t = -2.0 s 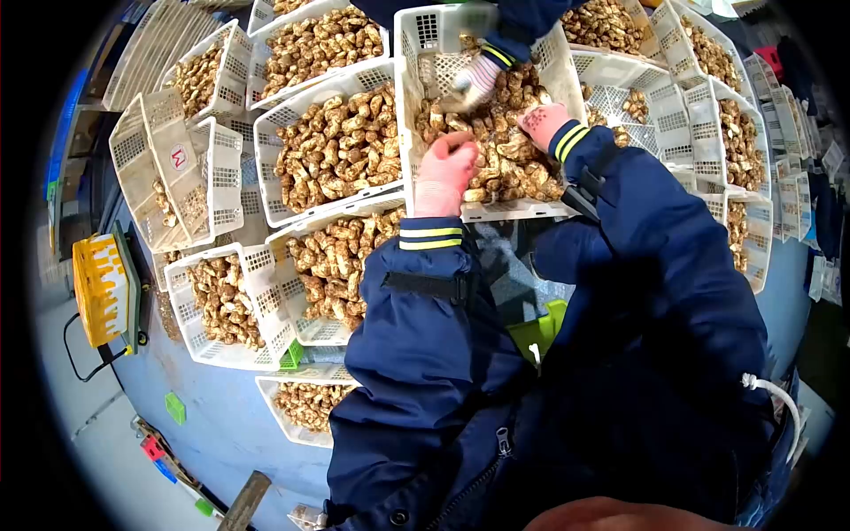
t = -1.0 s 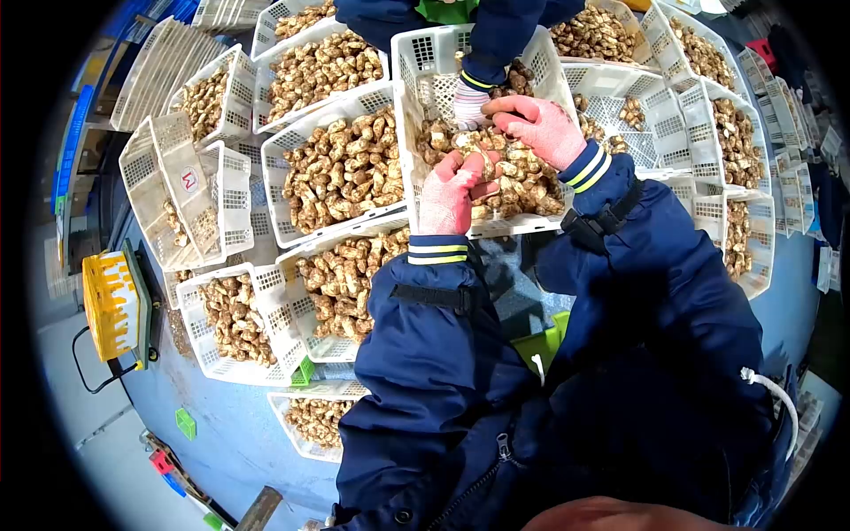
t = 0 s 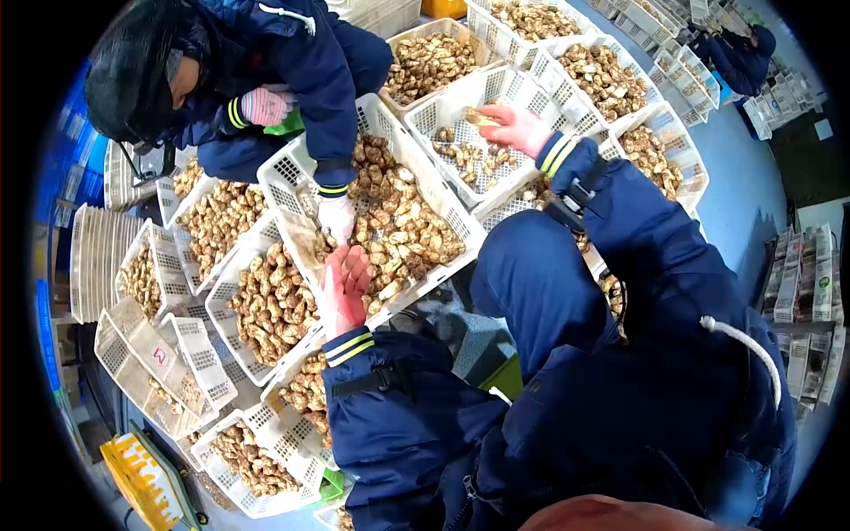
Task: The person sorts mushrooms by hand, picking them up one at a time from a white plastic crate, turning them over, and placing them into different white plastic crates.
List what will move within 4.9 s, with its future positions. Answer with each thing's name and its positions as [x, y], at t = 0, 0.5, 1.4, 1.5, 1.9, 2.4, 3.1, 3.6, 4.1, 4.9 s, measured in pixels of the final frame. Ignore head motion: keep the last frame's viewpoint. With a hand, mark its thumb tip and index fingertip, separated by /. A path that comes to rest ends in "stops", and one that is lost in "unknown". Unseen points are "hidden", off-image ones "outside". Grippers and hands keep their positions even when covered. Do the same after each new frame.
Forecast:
pale-stemmed brown mushroom: [481, 118] [537, 137] [539, 120] [538, 120] [525, 186] hidden hidden hidden hidden hidden
left hand: [328, 256]/[343, 245] [329, 257]/[342, 250] [327, 258]/[341, 251] [327, 258]/[341, 251] [326, 258]/[341, 250] [327, 257]/[341, 249] [285, 280]/[297, 263] [271, 287]/[281, 268] [303, 269]/[315, 257] [300, 270]/[310, 260]
right hand: [484, 134]/[476, 119] [535, 145]/[538, 134] [539, 125]/[543, 107] [539, 126]/[541, 106] [528, 182]/[532, 181] [526, 138]/[526, 135] [437, 119]/[429, 118] [408, 264]/[398, 250] [334, 261]/[315, 239] [356, 244]/[363, 253]

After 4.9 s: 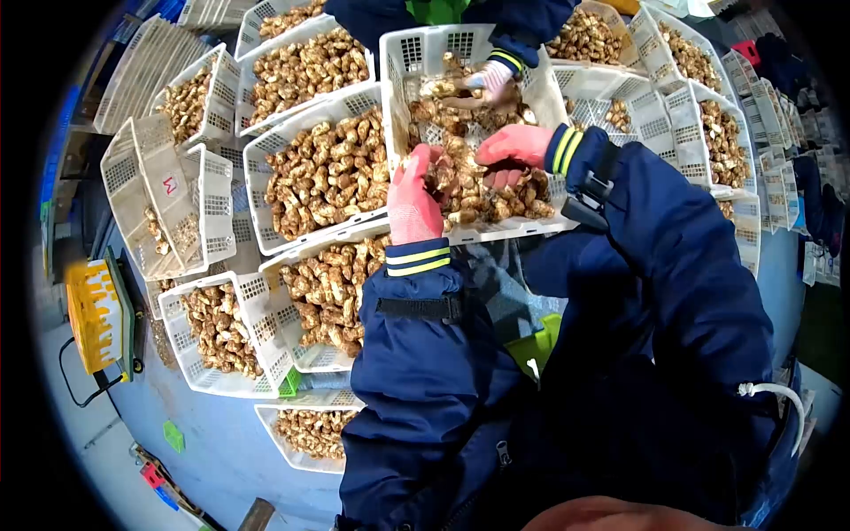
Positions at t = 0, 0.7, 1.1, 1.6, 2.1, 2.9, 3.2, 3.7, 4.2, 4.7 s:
brown and cream mushroom: hidden hidden hidden hidden hidden hidden [468, 151] [317, 83] hidden hidden
left hand: [421, 146]/[432, 142] [455, 146]/[459, 138] [437, 164]/[444, 156] [253, 104]/[290, 94] [476, 154]/[482, 147] [356, 115]/[372, 112] [482, 166]/[486, 164] [314, 94]/[348, 89] [387, 147]/[408, 129] [478, 185]/[477, 174]
right hand: [482, 153]/[480, 166] [493, 156]/[493, 164] [503, 137]/[490, 130] [495, 167]/[495, 161] [504, 138]/[473, 129] [494, 133]/[482, 117] [491, 147]/[461, 125] [532, 199]/[524, 192] [522, 192]/[518, 181] [493, 166]/[466, 153]

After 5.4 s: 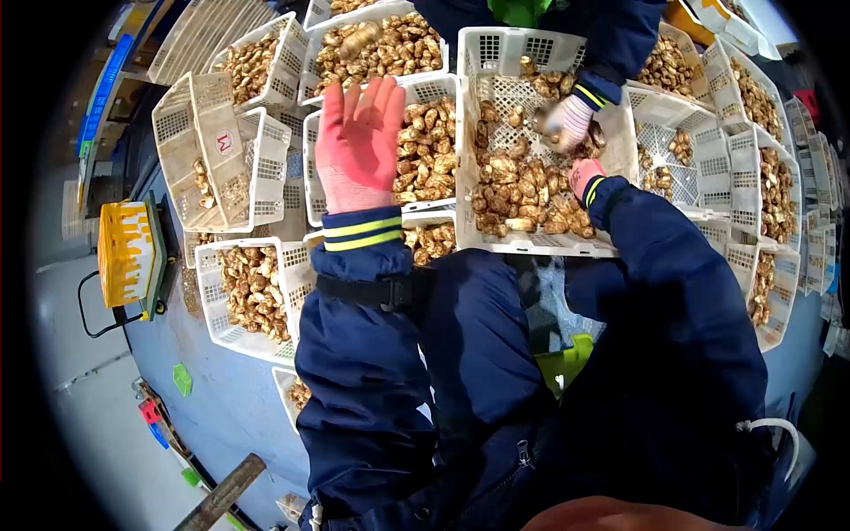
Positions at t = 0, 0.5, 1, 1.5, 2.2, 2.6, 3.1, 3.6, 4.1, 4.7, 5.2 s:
thick brown mushroom: hidden [540, 166] [552, 244] hidden hidden hidden hidden hidden hidden hidden hidden
long brown and cream mushroom: hidden hidden hidden hidden [556, 138] [506, 165] [515, 175] [564, 211] hidden hidden hidden
left hand: [355, 92]/[391, 82] [516, 172]/[535, 172] [545, 218]/[558, 214] [358, 120]/[396, 99] [510, 181]/[522, 173] [508, 165]/[519, 160] [512, 172]/[526, 172] [562, 208]/[574, 215] [554, 210]/[571, 228] [467, 176]/[487, 165] [510, 182]/[530, 178]
right hand: [575, 176]/[580, 176] [557, 191]/[540, 126] [605, 122]/[594, 105] [570, 161]/[574, 160] [572, 123]/[565, 108] [546, 165]/[531, 152] [579, 134]/[556, 125] [568, 189]/[548, 164] [474, 47]/[464, 49] [495, 153]/[496, 148] [539, 143]/[507, 132]

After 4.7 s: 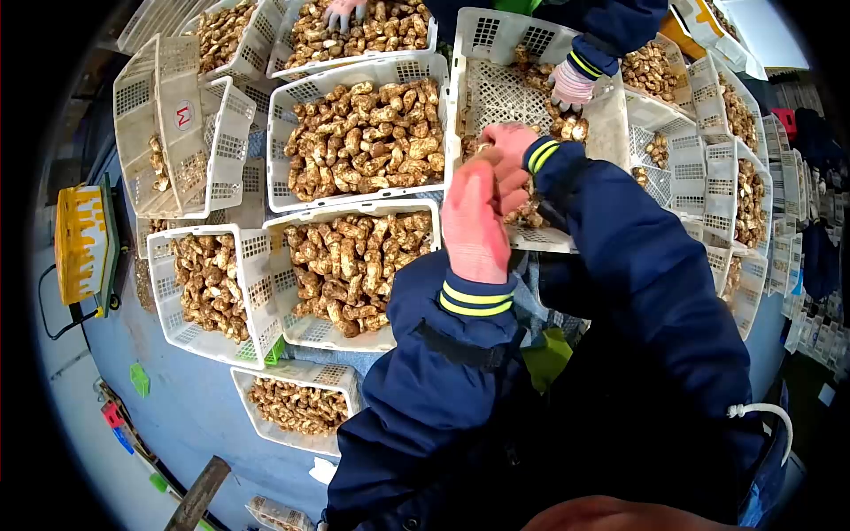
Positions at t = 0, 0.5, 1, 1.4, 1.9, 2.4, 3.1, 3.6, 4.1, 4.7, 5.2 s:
brown and cream mushroom: hidden [542, 151] [417, 171] hidden hidden hidden hidden hidden hidden hidden hidden
brown and cream mushroom: hidden hidden hidden hidden [540, 168] [538, 178] [535, 176] [544, 178] [565, 150] [685, 118] hidden
left hand: [480, 161]/[497, 151] [524, 172]/[542, 170] [391, 176]/[419, 168] [351, 88]/[385, 72] [456, 167]/[473, 147] [497, 159]/[500, 153] [513, 164]/[513, 150] [505, 156]/[499, 147] [486, 150]/[494, 145] [477, 150]/[489, 144] [405, 165]/[423, 147]
right hand: [486, 140]/[486, 135] [566, 134]/[527, 119] [503, 174]/[495, 161] [493, 166]/[476, 153] [566, 186]/[530, 136] [552, 187]/[542, 137] [555, 204]/[570, 191] [561, 190]/[560, 162] [583, 158]/[568, 172] [684, 130]/[670, 138] [494, 163]/[496, 166]

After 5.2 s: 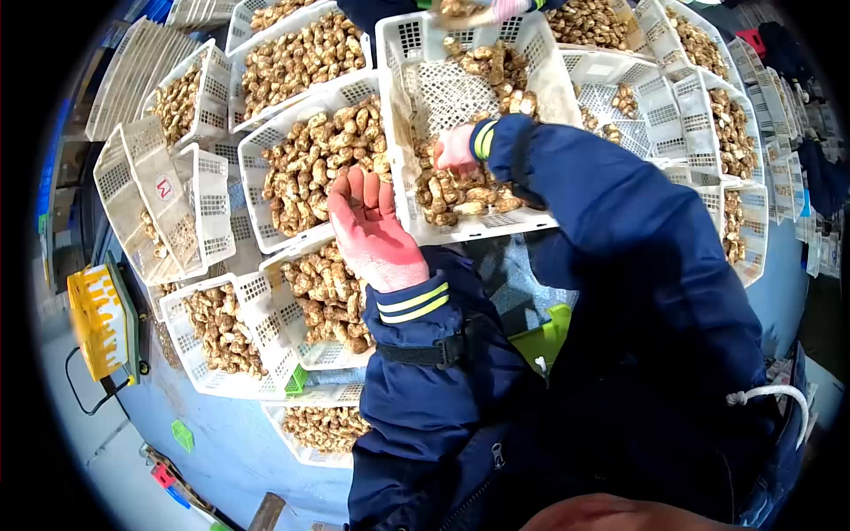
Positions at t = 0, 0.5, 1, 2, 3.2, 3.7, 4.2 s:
right hand: [441, 162]/[446, 163] [439, 149]/[428, 143] [470, 173]/[451, 159] [462, 134]/[441, 126] [429, 187]/[421, 179] [443, 194]/[432, 187] [477, 163]/[484, 173]

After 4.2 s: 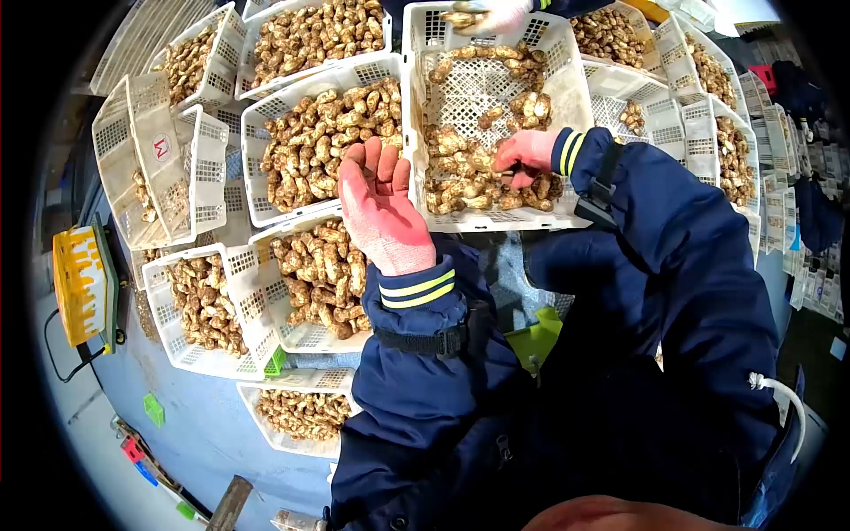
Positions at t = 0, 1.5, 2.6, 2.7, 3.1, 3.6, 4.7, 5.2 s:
small brown mushroom: [506, 178] [602, 94] hidden hidden hidden hidden hidden hidden
brown and cream mushroom: hidden hidden [480, 144] [486, 160] [485, 156] [477, 159] [605, 127] hidden
brown-capped mushroom: hidden hidden hidden hidden hidden hidden [573, 109] [532, 107]
left hand: [343, 165]/[360, 144] [363, 151]/[382, 133] [485, 142]/[478, 134] [469, 136]/[467, 128] [466, 132]/[460, 128] [451, 132]/[458, 138] [472, 140]/[479, 146] [476, 141]/[485, 145]
right hand: [492, 155]/[497, 166] [610, 77]/[596, 84] [509, 154]/[484, 119] [518, 154]/[499, 122] [501, 166]/[516, 153] [502, 167]/[517, 160] [616, 132]/[604, 122] [545, 101]/[540, 93]

